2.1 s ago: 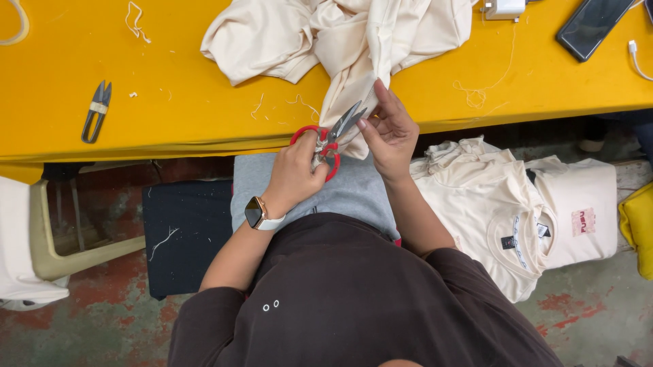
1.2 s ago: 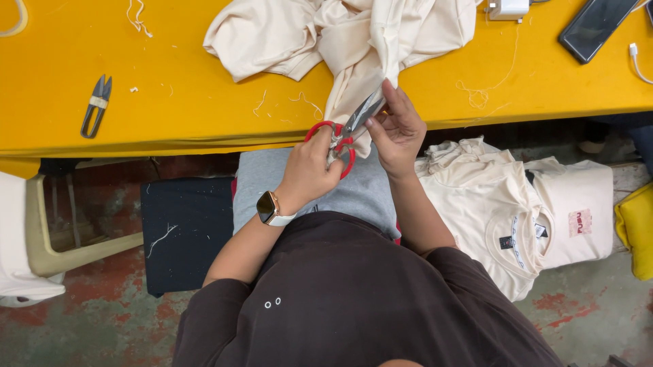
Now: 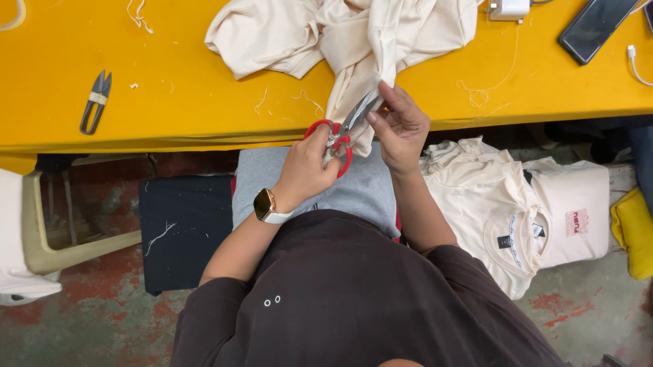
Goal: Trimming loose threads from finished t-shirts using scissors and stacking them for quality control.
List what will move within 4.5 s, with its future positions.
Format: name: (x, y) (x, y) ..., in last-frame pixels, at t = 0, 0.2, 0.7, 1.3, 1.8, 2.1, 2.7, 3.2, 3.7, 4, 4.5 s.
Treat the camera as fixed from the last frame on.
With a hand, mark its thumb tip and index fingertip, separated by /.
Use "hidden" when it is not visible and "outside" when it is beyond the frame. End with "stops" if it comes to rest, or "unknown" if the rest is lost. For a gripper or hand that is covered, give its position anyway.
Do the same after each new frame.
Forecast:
red-handled scissors: (341, 131) (344, 131) (346, 129) (346, 131) (347, 131) (350, 126) (352, 125) (349, 128) (352, 127) (356, 123) (354, 122)
left hand: (333, 158)/(334, 142) (336, 155)/(337, 138) (338, 156)/(341, 134) (338, 159)/(340, 138) (339, 158)/(342, 138) (345, 154)/(346, 131) (346, 154)/(346, 129) (341, 157)/(344, 140) (343, 157)/(347, 139) (351, 151)/(351, 134) (351, 147)/(350, 133)
right hand: (371, 113)/(389, 86) (371, 115)/(392, 83) (371, 116)/(392, 82) (375, 111)/(396, 77) (381, 108)/(394, 82) (374, 113)/(396, 78) (376, 111)/(399, 75) (385, 106)/(401, 81) (375, 114)/(400, 77) (373, 114)/(402, 76) (369, 118)/(397, 80)

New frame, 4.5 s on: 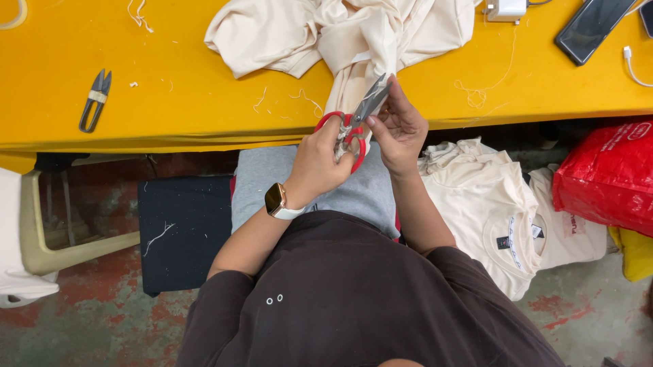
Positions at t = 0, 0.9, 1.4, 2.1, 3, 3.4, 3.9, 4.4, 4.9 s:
red-handled scissors: (353, 122) (317, 94) (307, 83) (330, 97) (80, 8) (197, 89) (211, 143) (261, 132) (300, 127)
crumpled cream t-shirt: (344, 41) (342, 40) (348, 37) (341, 33) (317, 4) (350, 2) (345, 12) (333, 30) (333, 29)
left hand: (350, 147)/(349, 133) (336, 110)/(333, 86) (304, 100)/(297, 84) (325, 97)/(348, 69) (137, 20)/outside (214, 88)/(214, 60) (225, 140)/(229, 116) (287, 143)/(270, 119) (312, 145)/(298, 122)
right hand: (367, 118)/(395, 81) (360, 119)/(395, 80) (362, 119)/(397, 73) (356, 113)/(386, 71) outside (317, 58)/(305, 52) (309, 60)/(307, 36) (331, 97)/(341, 75) (343, 102)/(355, 70)

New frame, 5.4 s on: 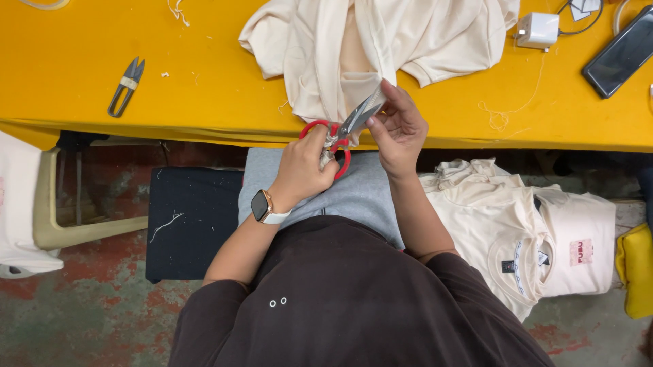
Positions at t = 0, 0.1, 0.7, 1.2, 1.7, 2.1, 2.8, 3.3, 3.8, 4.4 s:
red-handled scissors: (338, 135) (340, 133) (346, 135) (346, 137) (347, 135) (352, 132) (353, 131) (351, 129) (323, 106) (311, 143)
crumpled cream t-shirt: (367, 43) (367, 43) (366, 45) (368, 44) (366, 45) (368, 45) (370, 47) (369, 48) (389, 24) (392, 21)
left hand: (332, 160)/(329, 141) (333, 160)/(331, 142) (339, 161)/(337, 145) (343, 162)/(342, 147) (341, 162)/(341, 147) (344, 158)/(345, 141) (344, 159)/(344, 141) (341, 156)/(340, 139) (345, 124)/(329, 101) (318, 155)/(313, 146)
right hand: (369, 117)/(390, 86) (369, 117)/(391, 85) (373, 118)/(392, 88) (377, 115)/(392, 90) (380, 114)/(395, 89) (372, 117)/(397, 82) (375, 117)/(399, 83) (370, 119)/(394, 81) (353, 130)/(360, 96) (413, 42)/(419, 8)

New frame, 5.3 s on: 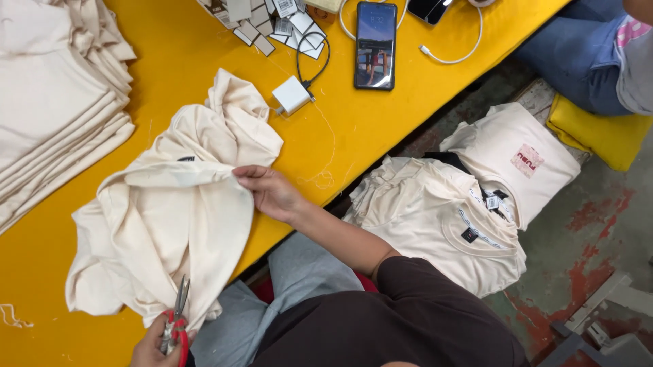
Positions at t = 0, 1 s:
left hand: (190, 334)/(180, 315) (196, 328)/(192, 307)
right hand: (243, 181)/(236, 168) (407, 62)/(403, 46)

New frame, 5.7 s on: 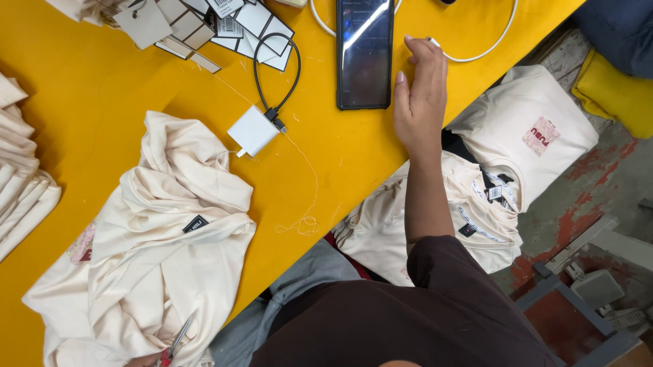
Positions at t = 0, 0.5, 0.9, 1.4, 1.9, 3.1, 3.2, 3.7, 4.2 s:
red-handled scissors: hidden hidden hidden (173, 348) (191, 361) outside outside (209, 365) outside
crumpled cream t-shirt: hidden hidden hidden (160, 239) (141, 310) (138, 335) (137, 334) (146, 314) (133, 319)
right hand: (404, 77)/(406, 43) (406, 78)/(408, 43) (407, 77)/(408, 44) (408, 78)/(408, 49) (239, 246)/(229, 233) (198, 253)/(166, 252) (192, 259)/(162, 255) (215, 232)/(188, 211) (236, 249)/(213, 205)

